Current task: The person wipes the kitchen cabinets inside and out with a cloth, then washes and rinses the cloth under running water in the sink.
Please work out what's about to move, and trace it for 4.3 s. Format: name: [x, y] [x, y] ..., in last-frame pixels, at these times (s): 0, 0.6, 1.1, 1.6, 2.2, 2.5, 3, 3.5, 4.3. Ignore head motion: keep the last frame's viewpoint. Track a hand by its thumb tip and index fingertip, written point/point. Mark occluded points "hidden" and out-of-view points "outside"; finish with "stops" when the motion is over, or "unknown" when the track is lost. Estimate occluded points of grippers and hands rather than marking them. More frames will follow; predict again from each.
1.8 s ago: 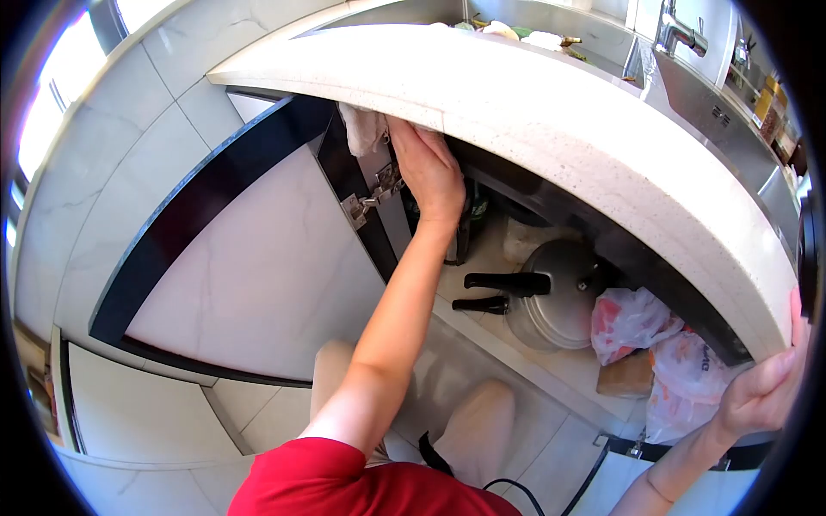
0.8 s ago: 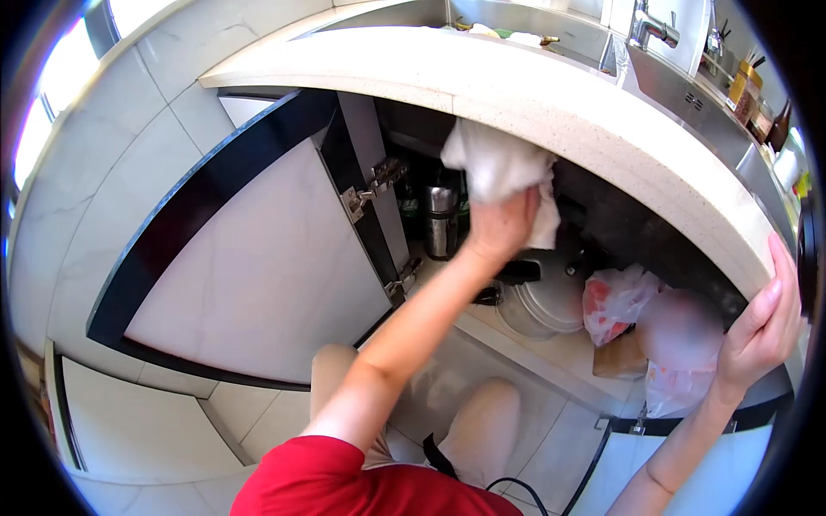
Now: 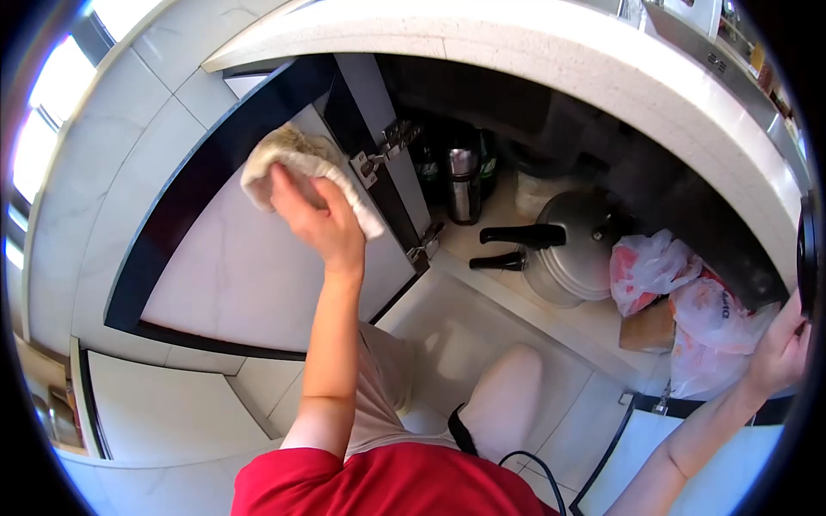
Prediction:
off-white cleaning cloth: [299, 161] [379, 238] [324, 147] [396, 262] [413, 285] [415, 285] [434, 261] [438, 253] [467, 274]
left hand: [318, 180]/[278, 164] [394, 254]/[386, 232] [334, 159]/[305, 138] [405, 271]/[398, 255] [422, 300]/[417, 280] [434, 301]/[423, 279] [432, 280]/[434, 269] [437, 269]/[440, 257] [478, 304]/[480, 281]

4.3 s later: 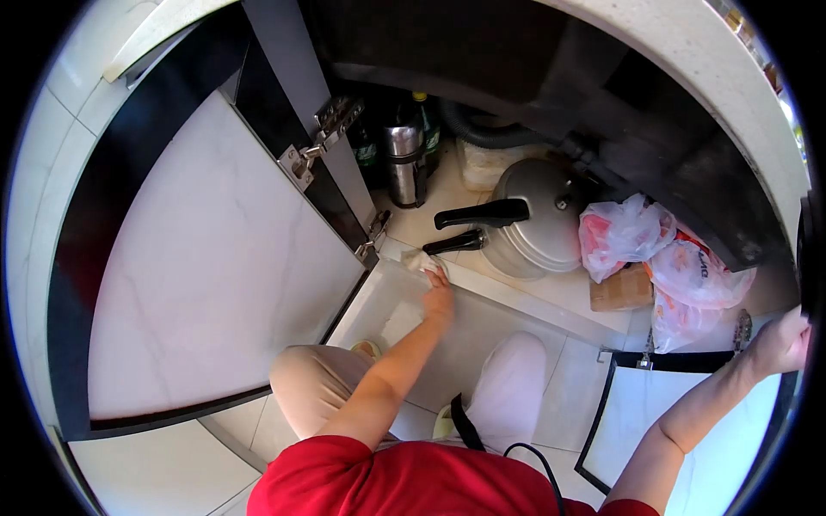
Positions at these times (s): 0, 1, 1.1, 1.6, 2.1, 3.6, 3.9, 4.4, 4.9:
off-white cleaning cloth: [422, 262] [531, 298] [532, 324] [684, 332] [747, 262] [754, 261] [766, 275] [676, 212] [717, 221]
left hand: [439, 292]/[437, 266] [538, 318]/[535, 314] [545, 309]/[541, 305] [684, 359]/[698, 312] unknown

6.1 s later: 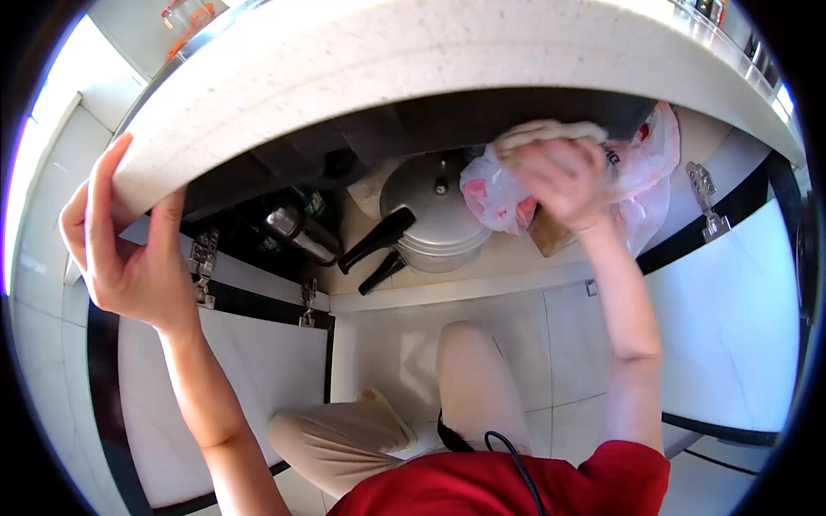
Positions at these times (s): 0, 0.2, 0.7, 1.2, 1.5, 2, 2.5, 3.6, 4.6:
off-white cleaning cloth: [549, 134] [584, 133] [528, 252] [585, 261] [571, 278] [475, 277] [497, 268] [497, 278] [366, 300]
white cabinet door with black frame: [239, 381] [239, 381] [239, 381] [239, 381] [239, 381] [239, 381] [239, 381] [239, 381] [193, 383]
left hand: [167, 178]/[121, 149] [161, 176]/[113, 150] [150, 178]/[106, 155] [139, 187]/[102, 160] [142, 185]/[102, 159] [138, 182]/[98, 159] [145, 187]/[103, 160] [175, 175]/[124, 146] [122, 497]/[120, 499]
right hand: [527, 175]/[523, 170] [564, 172]/[559, 162] [544, 260]/[534, 247] [566, 276]/[564, 260] [552, 273]/[555, 261] [464, 302]/[453, 296] [487, 290]/[477, 279] [490, 301]/[482, 288] [371, 311]/[359, 306]

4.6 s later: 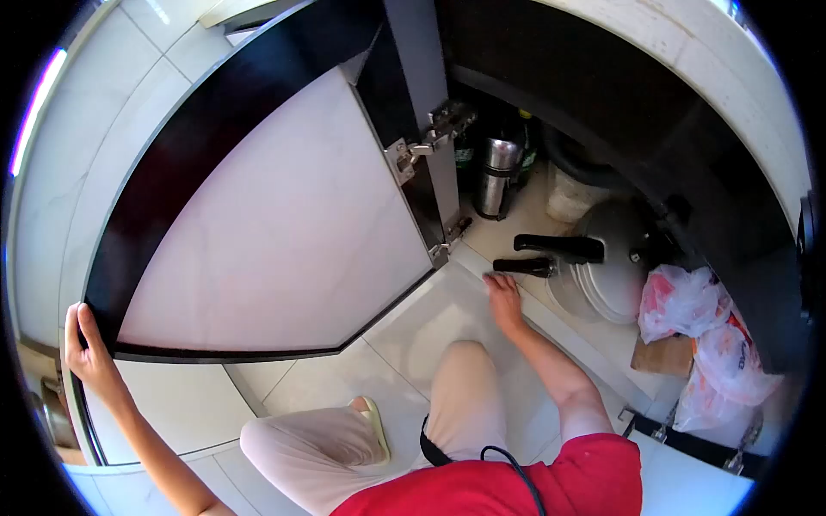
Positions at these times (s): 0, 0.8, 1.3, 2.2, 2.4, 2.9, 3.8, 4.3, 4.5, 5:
off-white cleaning cloth: [498, 279] [506, 287] [577, 328] [352, 299] [373, 337] [335, 345] [221, 277] [284, 225] [163, 322] [353, 340]
white cabinet door with black frame: [271, 219] [282, 221] [270, 223] [264, 227] [272, 229] [263, 239] [249, 257] [253, 252] [241, 232] [248, 243]
left hand: [82, 308]/[78, 301] [73, 326]/[73, 301] [74, 334]/[68, 297] [79, 343]/[68, 332] [79, 351]/[68, 341] [82, 342]/[78, 347] [83, 370]/[82, 374] [82, 362]/[77, 360] [81, 357]/[76, 357] [81, 345]/[71, 347]
right hand: [495, 291]/[488, 278] [493, 309]/[485, 295] [568, 339]/[567, 324] [370, 324]/[356, 311] [380, 339]/[371, 329] [344, 356]/[330, 349] [241, 301]/[221, 255] [297, 246]/[281, 218] [183, 364]/[160, 352] [352, 355]/[341, 349]

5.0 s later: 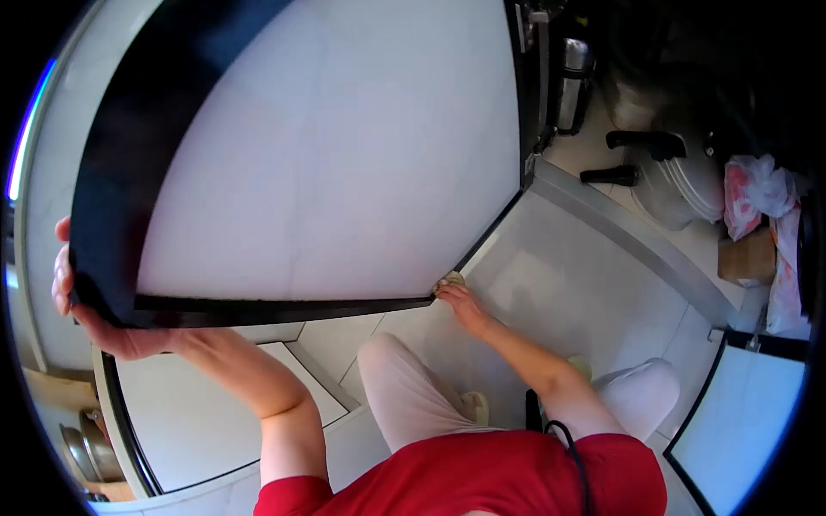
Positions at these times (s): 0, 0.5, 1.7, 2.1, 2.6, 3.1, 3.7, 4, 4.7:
off-white cleaning cloth: [449, 283] [436, 253] [504, 134] [471, 264] [403, 310] [609, 243] [729, 377] [690, 389] [725, 354]
white cabinet door with black frame: [329, 155] [332, 158] [326, 160] [325, 162] [324, 160] [406, 182] hidden [781, 177] hidden
left hand: [77, 301]/[60, 306] [85, 296]/[68, 307] [87, 312]/[67, 316] [87, 316]/[65, 317] [91, 295]/[68, 292] outside unknown
right hand: [450, 301]/[436, 295] [422, 280]/[409, 271] [525, 134]/[529, 117] [480, 259]/[485, 246] [410, 295]/[407, 286] [615, 227]/[583, 188] [755, 359]/[749, 351] [707, 353]/[695, 351] [708, 318]/[713, 334]

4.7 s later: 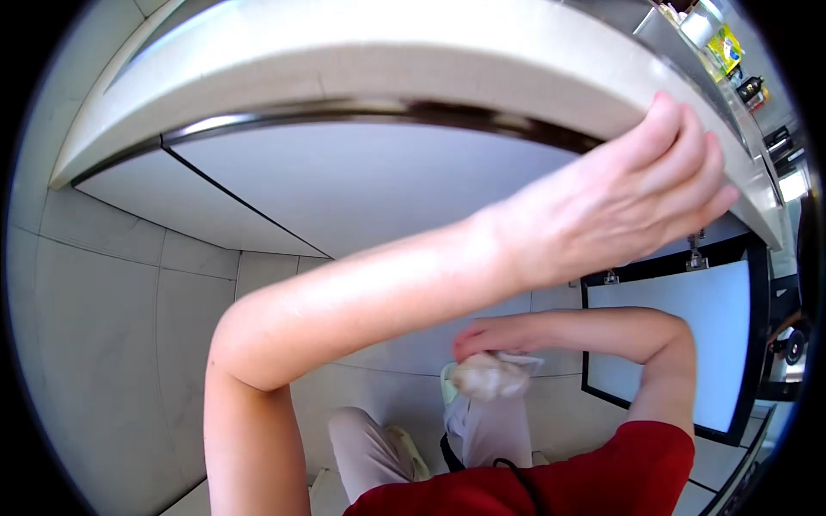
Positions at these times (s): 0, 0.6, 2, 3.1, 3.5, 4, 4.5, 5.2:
off-white cleaning cloth: [490, 375] [766, 179] outside [599, 38] [637, 34] [631, 31] [626, 32] [639, 43]
left hand: [669, 207]/[718, 172] [735, 212]/[739, 144] outside [569, 9]/[578, 22] [618, 13]/[625, 26] [629, 21]/[613, 21] [626, 9]/[616, 20] [622, 12]/[627, 27]
right hand: [461, 359]/[470, 367] [778, 152]/[754, 107] unknown

